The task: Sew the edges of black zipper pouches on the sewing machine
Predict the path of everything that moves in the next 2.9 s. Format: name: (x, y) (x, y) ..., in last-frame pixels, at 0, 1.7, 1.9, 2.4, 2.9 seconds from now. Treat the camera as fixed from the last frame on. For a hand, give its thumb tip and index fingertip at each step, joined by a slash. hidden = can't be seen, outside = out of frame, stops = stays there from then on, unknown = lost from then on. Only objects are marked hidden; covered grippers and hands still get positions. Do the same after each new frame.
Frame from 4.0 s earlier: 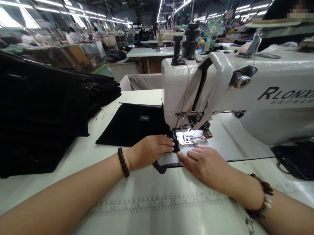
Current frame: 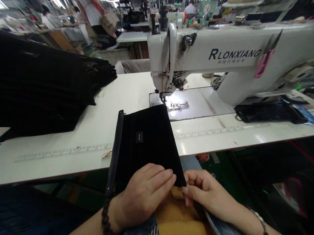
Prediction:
black zipper pouch with small label: (145, 148) (143, 123) (143, 117) (141, 101) (141, 94)
left hand: (171, 186)/(177, 179) (167, 146)/(167, 148) (165, 137)/(166, 140) (161, 115)/(162, 120) (158, 111)/(161, 111)
right hand: (179, 188)/(188, 195) (178, 143)/(175, 150) (176, 139)/(175, 146) (167, 120)/(170, 126) (168, 111)/(165, 112)

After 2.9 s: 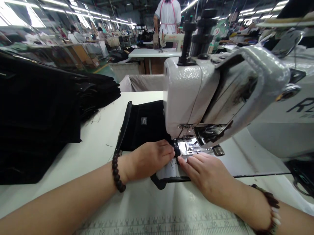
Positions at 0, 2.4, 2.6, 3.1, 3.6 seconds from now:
black zipper pouch with small label: (146, 129) (131, 196) (133, 184) (137, 155) (138, 145)
left hand: (169, 158)/(174, 156) outside/(190, 217) (184, 224)/(189, 205) (175, 182)/(182, 168) (171, 165)/(178, 159)

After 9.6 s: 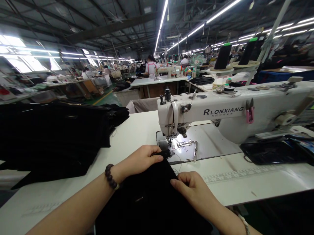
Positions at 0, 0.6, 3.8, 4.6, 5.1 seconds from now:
black zipper pouch with small label: (146, 202) (145, 201) (150, 168) (149, 163) (144, 160)
left hand: (163, 159)/(161, 162) (164, 157)/(158, 163) (165, 139)/(170, 138) (165, 142)/(166, 138) (172, 183)/(172, 158)
right hand: (171, 180)/(185, 190) (175, 181)/(175, 173) (176, 162)/(168, 157) (176, 156)/(171, 153) (176, 148)/(181, 147)

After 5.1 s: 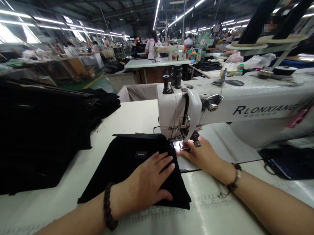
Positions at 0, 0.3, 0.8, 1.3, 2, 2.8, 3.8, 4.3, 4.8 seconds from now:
black zipper pouch with small label: (137, 168) (137, 168) (135, 178) (138, 171) (138, 170) (137, 169) (138, 156) (138, 140) (137, 132)
left hand: (174, 205)/(175, 167) (170, 202)/(175, 184) (167, 169)/(171, 168) (170, 207)/(180, 201) (173, 212)/(180, 203) (175, 214)/(177, 171) (167, 186)/(176, 184) (166, 162)/(172, 160) (166, 148)/(169, 148)
right hand: (179, 152)/(185, 150) (191, 192)/(186, 185) (187, 222)/(177, 209) (188, 224)/(181, 219) (187, 225)/(181, 220) (192, 228)/(182, 209) (184, 198)/(179, 185) (178, 170)/(175, 161) (176, 165)/(174, 155)

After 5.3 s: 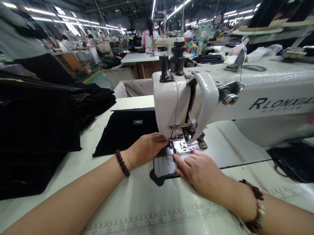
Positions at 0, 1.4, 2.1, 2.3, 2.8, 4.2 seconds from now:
black zipper pouch with small label: (133, 131) outside outside outside outside outside
left hand: (165, 145)/(167, 148) outside outside unknown
right hand: (176, 168)/(174, 156) outside outside unknown

